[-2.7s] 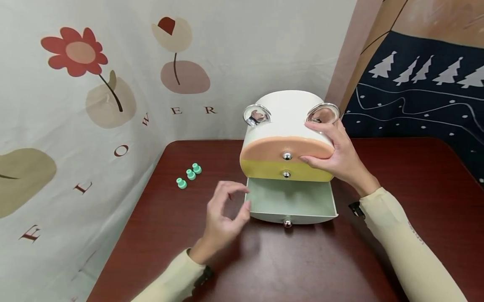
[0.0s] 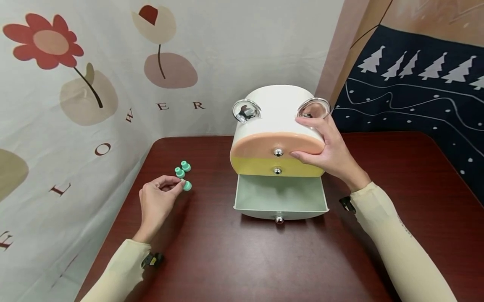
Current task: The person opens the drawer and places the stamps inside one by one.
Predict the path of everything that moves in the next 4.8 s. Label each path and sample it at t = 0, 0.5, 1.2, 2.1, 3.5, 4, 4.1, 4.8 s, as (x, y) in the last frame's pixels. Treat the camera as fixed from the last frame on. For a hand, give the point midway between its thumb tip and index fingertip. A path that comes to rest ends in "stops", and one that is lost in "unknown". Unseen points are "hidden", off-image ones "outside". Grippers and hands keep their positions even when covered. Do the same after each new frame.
small green stamp: (186, 185) (198, 180) (246, 181) (268, 192) stops
left hand: (175, 182) (188, 178) (238, 180) (263, 191) (251, 182) (224, 174) (217, 173) (171, 170)

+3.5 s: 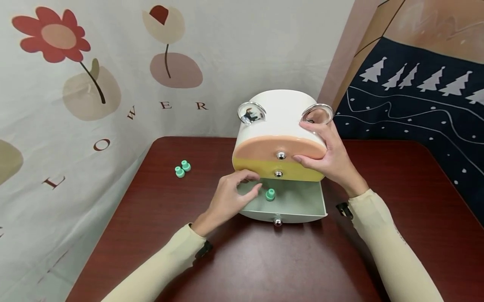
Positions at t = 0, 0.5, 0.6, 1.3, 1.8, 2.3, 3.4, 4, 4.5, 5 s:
small green stamp: (179, 172) (179, 172) (179, 172) (179, 172) (179, 171) (181, 172) (192, 175) (217, 181) (253, 194) (268, 206)
left hand: (253, 184) (226, 174) (219, 173) (172, 169) (170, 170) (172, 172) (182, 173) (207, 180) (245, 194) (262, 204)

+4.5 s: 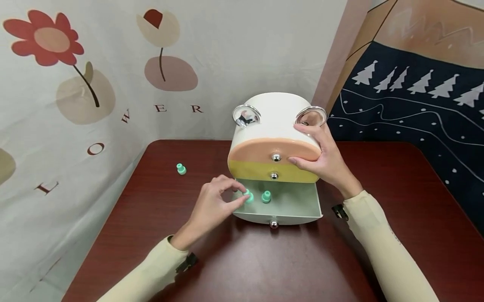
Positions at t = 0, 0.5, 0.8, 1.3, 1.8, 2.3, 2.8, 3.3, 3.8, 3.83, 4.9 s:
small green stamp: (249, 196) (264, 208) (268, 209) (269, 209) (269, 208) stops
left hand: (240, 196) (257, 206) (262, 207) (266, 208) (265, 209) (252, 199) (211, 175) (190, 165) (180, 165) (179, 165) (176, 167)

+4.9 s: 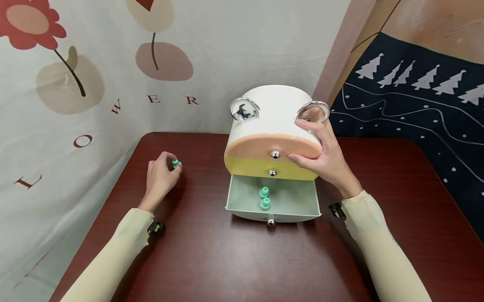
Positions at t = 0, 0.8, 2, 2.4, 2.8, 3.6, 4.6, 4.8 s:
small green stamp: (176, 164) (182, 173) (213, 179) (247, 185) (272, 195) (288, 198) (284, 205) (285, 202)
left hand: (170, 163) (172, 170) (202, 176) (239, 182) (264, 192) (279, 195) (274, 198) (270, 200)

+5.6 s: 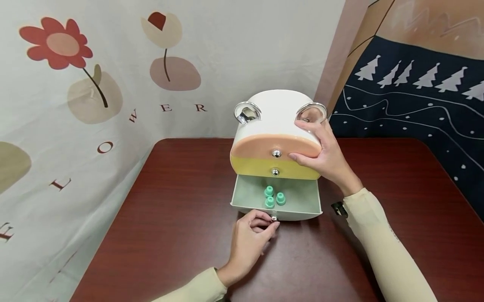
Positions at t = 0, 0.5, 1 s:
pale green drawer: (276, 200) (276, 194) (277, 185)
left hand: (270, 224) (268, 209) (270, 195)

